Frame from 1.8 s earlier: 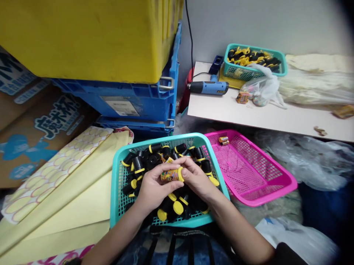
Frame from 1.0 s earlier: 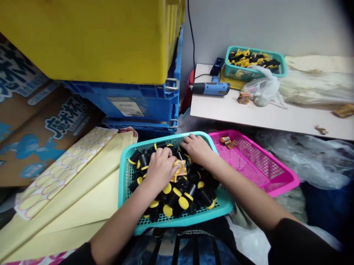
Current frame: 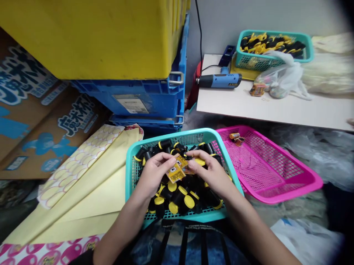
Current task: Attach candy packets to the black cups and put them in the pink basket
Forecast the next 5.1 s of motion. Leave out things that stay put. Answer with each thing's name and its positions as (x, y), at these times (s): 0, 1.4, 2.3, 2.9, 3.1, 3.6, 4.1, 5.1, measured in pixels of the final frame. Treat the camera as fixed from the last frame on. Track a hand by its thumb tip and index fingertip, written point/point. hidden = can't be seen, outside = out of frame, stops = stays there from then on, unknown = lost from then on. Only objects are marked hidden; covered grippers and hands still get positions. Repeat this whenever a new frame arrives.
black cup with yellow lid: (198, 161) (200, 163) (193, 161) (185, 168) (183, 168) (216, 148) (239, 141) (239, 141)
orange candy packet: (177, 169) (184, 166) (179, 165) (178, 170) (177, 169) (214, 148) (239, 141) (239, 141)
black cup with yellow lid: hidden hidden hidden hidden hidden hidden (209, 153) (191, 163)
orange candy packet: hidden hidden hidden hidden hidden (174, 174) (180, 165) (175, 166)
left hand: (177, 159)/(175, 161) (183, 165)/(176, 151) (175, 161)/(178, 158) (189, 176)/(185, 163) (189, 174)/(185, 162) (173, 163)/(172, 145) (177, 165)/(179, 155) (179, 167)/(176, 154)
right hand: (187, 162)/(186, 158) (187, 160)/(188, 169) (196, 163)/(194, 154) (192, 160)/(181, 158) (189, 160)/(179, 162) (219, 154)/(223, 139) (200, 149)/(199, 147) (180, 160)/(184, 168)

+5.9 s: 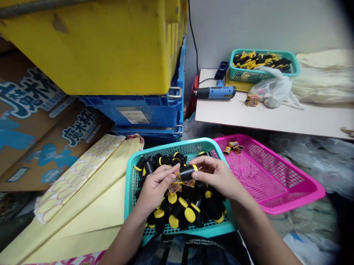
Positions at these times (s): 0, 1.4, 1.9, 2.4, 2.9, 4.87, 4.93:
black cup with yellow lid: (188, 172) (210, 161) (243, 151) stops
orange candy packet: (176, 177) (206, 160) (243, 151) stops
orange candy packet: (188, 179) (188, 179) (187, 172) (182, 177) (192, 164) (170, 166) (171, 166)
left hand: (175, 174)/(179, 164) (169, 171)/(169, 158) (178, 182)/(180, 178) (180, 173)/(176, 163) (179, 172)/(174, 158) (168, 162)/(168, 161) (168, 163)/(169, 161)
right hand: (192, 175)/(188, 166) (214, 169)/(217, 155) (186, 171)/(189, 172) (190, 166)/(185, 174) (195, 161)/(193, 164) unknown

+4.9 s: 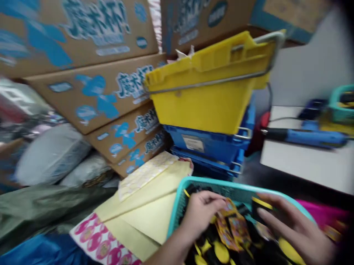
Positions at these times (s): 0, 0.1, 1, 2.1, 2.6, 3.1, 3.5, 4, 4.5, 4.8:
black cup with yellow lid: hidden (265, 211) (258, 228) (241, 234) (243, 229) (241, 227) (238, 232) (289, 234) outside outside
orange candy packet: (227, 208) (228, 209) (236, 226) (233, 231) (239, 230) (234, 224) (235, 230) (284, 231) outside outside
left hand: (229, 202)/(226, 201) (229, 204)/(228, 202) (236, 213)/(237, 210) (252, 246)/(243, 225) (235, 226)/(238, 217) (252, 238)/(245, 219) (254, 245)/(250, 226) (248, 233)/(241, 203) (251, 258)/(254, 257) (247, 235)/(248, 224)

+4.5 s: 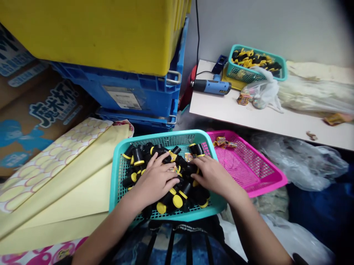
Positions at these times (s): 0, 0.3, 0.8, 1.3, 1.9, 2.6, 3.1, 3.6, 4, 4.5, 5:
black cup with yellow lid: hidden (196, 152) (211, 161) (202, 157) (195, 159) (187, 156) (179, 159) (175, 161) (176, 164) (180, 157) (238, 149)
orange candy packet: hidden hidden (175, 156) (186, 156) (176, 156) (171, 157) (171, 160) (171, 162) (173, 165) (175, 158) (238, 148)
left hand: (178, 179)/(181, 176) (176, 166)/(178, 159) (181, 169)/(186, 160) (179, 160)/(176, 148) (180, 159)/(172, 143) (168, 152)/(169, 151) (180, 166)/(177, 153) (180, 167)/(177, 156) (185, 169)/(182, 159) (186, 164)/(185, 149) (168, 152)/(170, 150)
right hand: (193, 174)/(188, 162) (197, 158)/(195, 146) (215, 156)/(207, 155) (191, 155)/(189, 161) (180, 159)/(183, 166) (192, 158)/(188, 150) (183, 163)/(180, 152) (182, 157)/(174, 155) (184, 158)/(175, 151) (190, 156)/(182, 147) (187, 161)/(189, 156)

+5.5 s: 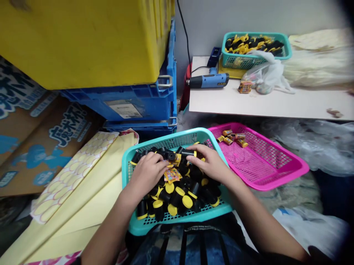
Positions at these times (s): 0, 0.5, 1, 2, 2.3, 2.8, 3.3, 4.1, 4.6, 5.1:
black cup with yellow lid: (189, 155) (190, 164) (193, 160) (194, 151) (186, 161) (176, 169) (174, 168) (238, 138) stops
orange candy packet: (169, 168) (174, 173) (178, 161) (173, 161) (172, 166) (167, 169) (169, 169) (238, 138) stops
orange candy packet: hidden hidden hidden hidden hidden hidden hidden (175, 162) (167, 163) (169, 156)
left hand: (166, 167)/(170, 165) (165, 173)/(172, 179) (172, 164)/(167, 151) (165, 162)/(167, 161) (166, 164)/(168, 159) (179, 172)/(174, 162) (179, 171)/(175, 162) (167, 165)/(171, 165) (165, 171)/(172, 170) (170, 161)/(168, 151)
right hand: (187, 158)/(186, 151) (181, 163)/(179, 167) (183, 155)/(185, 162) (197, 155)/(192, 145) (190, 160)/(185, 152) (181, 168)/(176, 160) (182, 161)/(172, 159) (180, 160)/(181, 160) (175, 162)/(179, 169) (176, 156)/(179, 156)

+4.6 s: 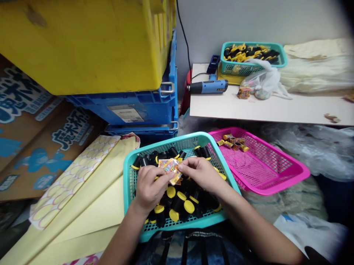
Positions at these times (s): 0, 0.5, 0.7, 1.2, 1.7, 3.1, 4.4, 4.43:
black cup with yellow lid: hidden hidden hidden (187, 162) (192, 154) (136, 171) (176, 172) (175, 173)
orange candy packet: (169, 166) (171, 160) (171, 154) (170, 161) (171, 163) (131, 171) (171, 173) (171, 174)
left hand: (167, 175)/(174, 174) (172, 164)/(170, 155) (170, 157)/(163, 158) (168, 159)/(161, 150) (166, 159)/(166, 158) (133, 169)/(136, 165) (180, 177)/(173, 158) (180, 179)/(174, 158)
right hand: (177, 166)/(181, 173) (178, 160)/(181, 160) (174, 156)/(174, 157) (184, 148)/(184, 160) (192, 162)/(186, 152) (180, 164)/(182, 167) (180, 170)/(180, 173) (179, 171)/(181, 175)

